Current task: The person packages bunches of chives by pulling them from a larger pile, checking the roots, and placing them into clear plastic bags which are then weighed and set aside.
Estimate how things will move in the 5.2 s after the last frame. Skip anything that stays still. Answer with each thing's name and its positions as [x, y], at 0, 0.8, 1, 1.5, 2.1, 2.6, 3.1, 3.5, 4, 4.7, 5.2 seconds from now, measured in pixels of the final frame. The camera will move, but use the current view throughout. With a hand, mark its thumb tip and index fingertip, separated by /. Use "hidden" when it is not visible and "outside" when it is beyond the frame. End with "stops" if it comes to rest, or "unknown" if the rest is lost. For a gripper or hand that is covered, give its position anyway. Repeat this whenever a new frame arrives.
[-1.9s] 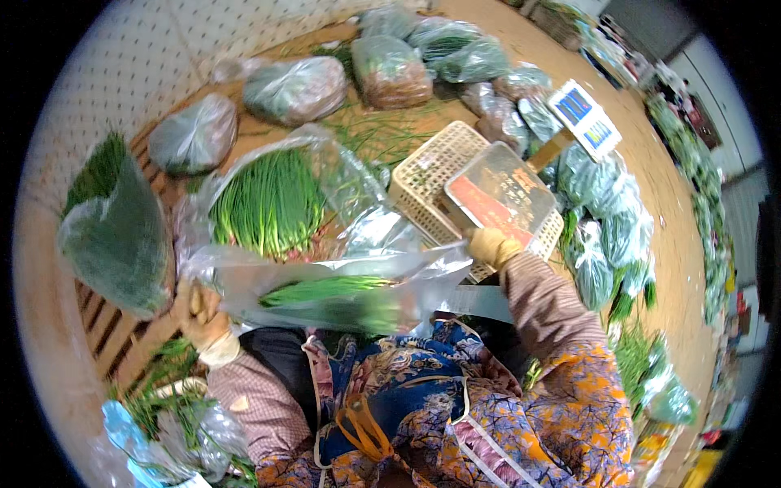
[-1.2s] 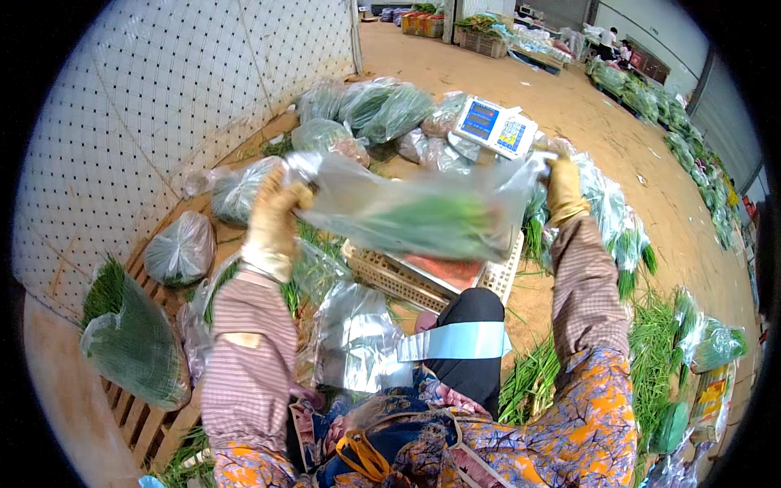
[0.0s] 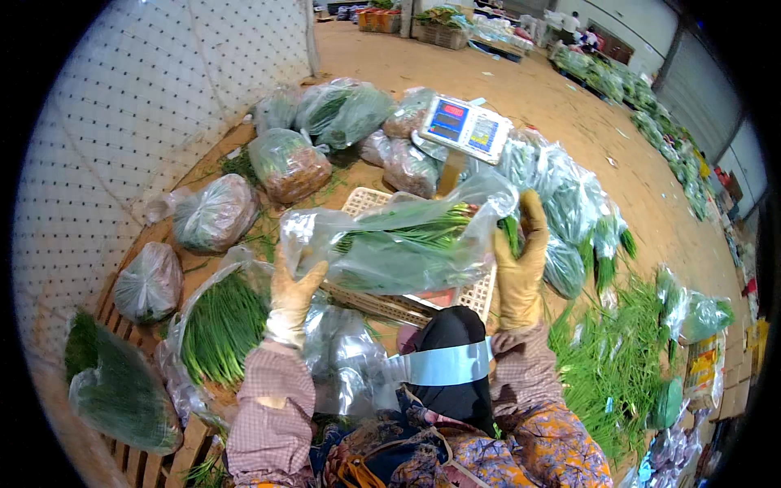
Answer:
clear plastic bag of chives: [400, 244] [400, 244] [400, 244] [400, 244] [400, 244] [389, 242] [393, 243] [415, 240] [436, 254] [412, 246] [415, 251]
small handful of chives: hidden hidden hidden [279, 331] [261, 267] [406, 228] hidden hidden hidden hidden hidden
left hand: [321, 269]/[291, 239] [206, 367]/[194, 359] [190, 373]/[183, 367] [202, 377]/[194, 369] [341, 330]/[301, 295] [268, 237]/[283, 238] [305, 261]/[298, 249] [306, 208]/[321, 198] [439, 219]/[447, 211] [349, 241]/[354, 243] [362, 202]/[372, 204]
right hand: [491, 232]/[527, 199] [319, 381]/[316, 378] [310, 350]/[311, 348] [294, 353]/[299, 351] [317, 336]/[293, 304] [447, 234]/[450, 227] [466, 246]/[508, 188] [515, 228]/[514, 218] [460, 194]/[454, 192] [475, 243]/[468, 240] [438, 255]/[429, 245]

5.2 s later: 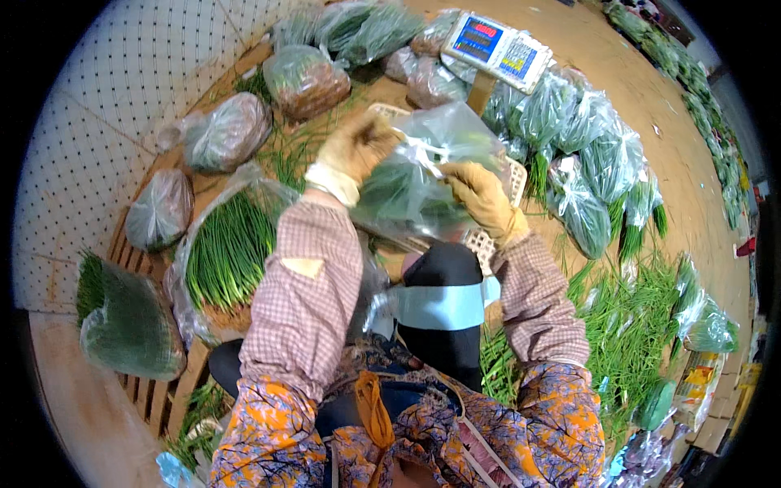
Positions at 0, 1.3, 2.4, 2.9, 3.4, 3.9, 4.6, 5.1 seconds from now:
clear plastic bag of chives: [421, 177] [408, 188] [401, 177] [392, 178] [225, 259] [343, 17] hidden hidden
blue-backed strip of labels: [437, 306] [423, 323] [359, 294] stops
left hand: [367, 115]/[379, 119] [424, 320]/[433, 309] [287, 289]/[289, 280] [279, 286]/[284, 280] [187, 251]/[200, 238] [323, 180]/[323, 153] [301, 401]/[303, 403] [288, 394]/[289, 394]
right hand: [450, 185]/[441, 173] [484, 296]/[494, 259] [431, 190]/[450, 161] [429, 85]/[419, 95] [283, 102]/[271, 120] outside [322, 251]/[318, 246] [270, 308]/[266, 297]

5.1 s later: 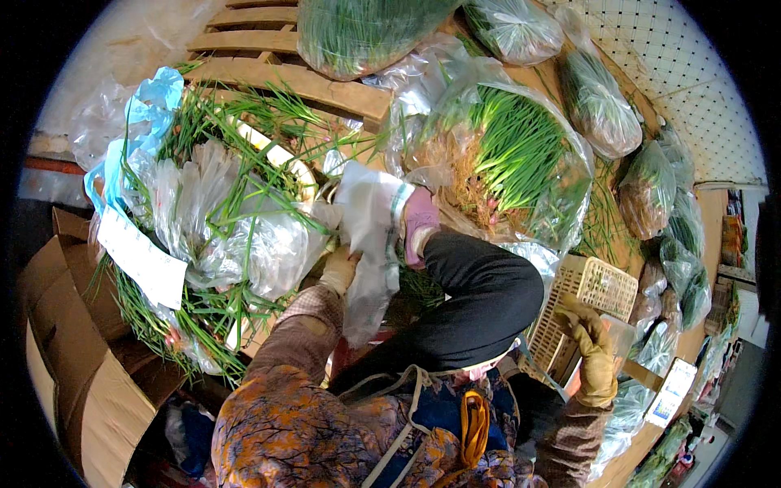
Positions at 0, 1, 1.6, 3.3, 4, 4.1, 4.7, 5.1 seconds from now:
white pack of plastic bags: [369, 232] [408, 237] [388, 246] hidden hidden hidden hidden hidden
clear plastic bag: hidden hidden hidden [534, 315] [509, 267] [527, 274] [575, 318] [603, 261]
left hand: [359, 251]/[354, 247] [426, 251]/[424, 268] [423, 271]/[428, 265] [609, 319]/[596, 324] [504, 320]/[503, 312] [522, 311]/[524, 301] [607, 275]/[600, 272] [485, 137]/[486, 131]
right hand: [575, 326]/[573, 305] [443, 267]/[452, 235] [419, 269]/[426, 236] [512, 318]/[508, 266] [561, 301]/[554, 298] [563, 303]/[557, 301] [585, 292]/[575, 287] [655, 321]/[654, 311]

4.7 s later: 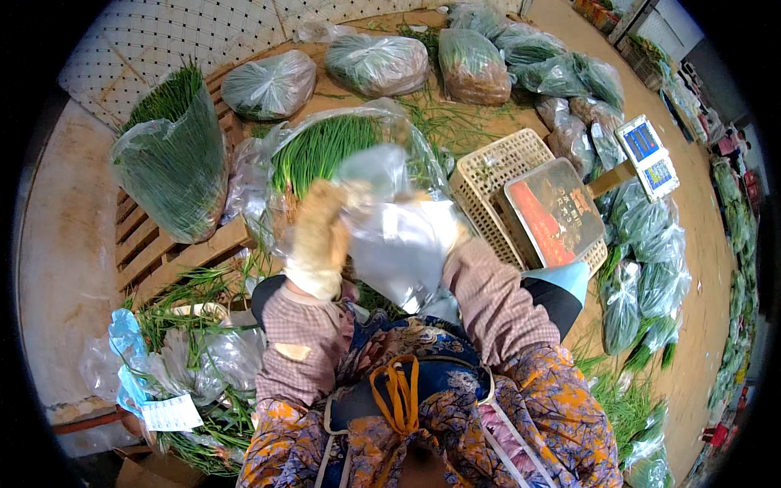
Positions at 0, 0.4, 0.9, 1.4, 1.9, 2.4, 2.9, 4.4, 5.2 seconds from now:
clear plastic bag: [393, 232] [396, 169] [380, 232] [394, 238] [373, 278] [354, 293] [354, 283] [343, 253] [319, 244]
bunch of chives: hidden hidden hidden hidden hidden [309, 165] [324, 168] [333, 255] hidden
left hand: [341, 193]/[336, 197] [255, 205]/[253, 200] [315, 205]/[306, 186] [326, 225]/[334, 229] [345, 269]/[331, 263] [341, 282]/[332, 275] [343, 273]/[330, 269] [279, 212]/[287, 213] [301, 233]/[300, 234]
right hand: [397, 205]/[391, 210] [517, 139]/[507, 134] [448, 178]/[441, 159] [397, 227]/[398, 219] [353, 210]/[366, 202] [311, 210]/[358, 192] [337, 213]/[371, 195] [395, 279]/[385, 261] [332, 229]/[369, 198]

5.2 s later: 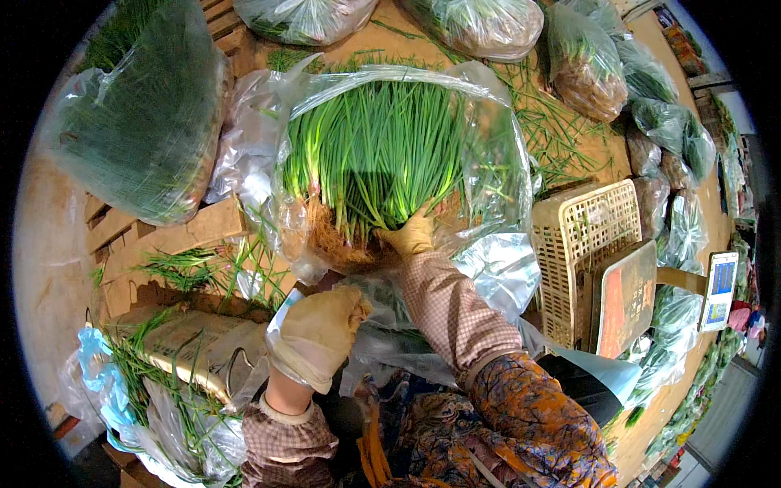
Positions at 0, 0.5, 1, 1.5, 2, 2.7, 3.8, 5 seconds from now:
clear plastic bag: [390, 335] [400, 332] [404, 328] [408, 333] [440, 347] [407, 336] [406, 289] [420, 301]
bunch of chives: [405, 189] [410, 182] [418, 179] [411, 170] [477, 181] [422, 282] hidden hidden
large bunch of chives with roots: hidden hidden hidden hidden hidden hidden [414, 170] [445, 180]
left hand: [363, 309]/[357, 303] [371, 305]/[366, 302] [381, 303]/[375, 298] [376, 298]/[369, 296] [373, 266]/[389, 237] [276, 248]/[285, 208] [330, 259]/[340, 238] [350, 265]/[345, 229]
right hand: [380, 231]/[440, 200] [389, 223]/[443, 196] [391, 218]/[440, 194] [399, 221]/[440, 191] [485, 241]/[475, 237] [468, 331]/[458, 307] [386, 215]/[404, 202] [473, 209]/[456, 203]

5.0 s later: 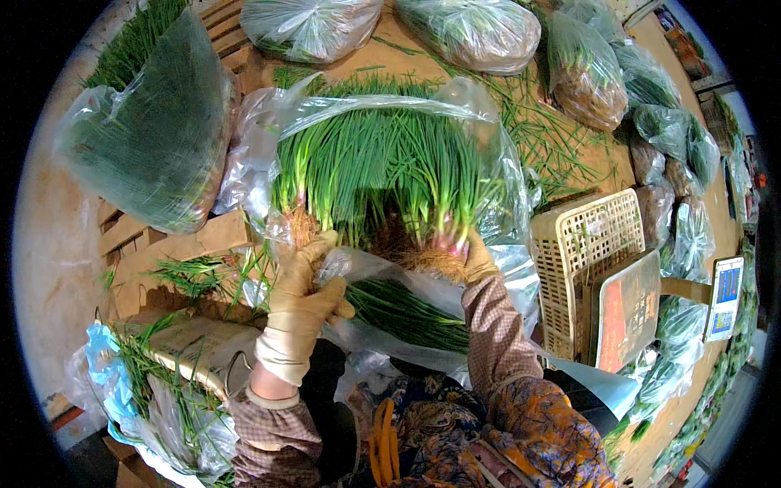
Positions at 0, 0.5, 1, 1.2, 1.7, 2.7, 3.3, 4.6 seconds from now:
clear plastic bag: [397, 311] [407, 329] [423, 352] stops
large bunch of chives with roots: [437, 195] [452, 186] [440, 194] [438, 191] [438, 197] [444, 209] [443, 189] [462, 206]
left hand: [335, 277]/[331, 244] [340, 263]/[362, 260] [418, 220]/[399, 202] [421, 221]/[400, 221] [413, 229]/[398, 228] [419, 216]/[413, 219] [420, 213]/[393, 203] [409, 216]/[381, 207]
right hand: [465, 223]/[448, 218] [453, 226]/[448, 219] [429, 244]/[429, 232] [433, 249]/[433, 237] [433, 252]/[433, 242] [427, 260]/[431, 250] [451, 240]/[449, 229] [452, 260]/[445, 246]

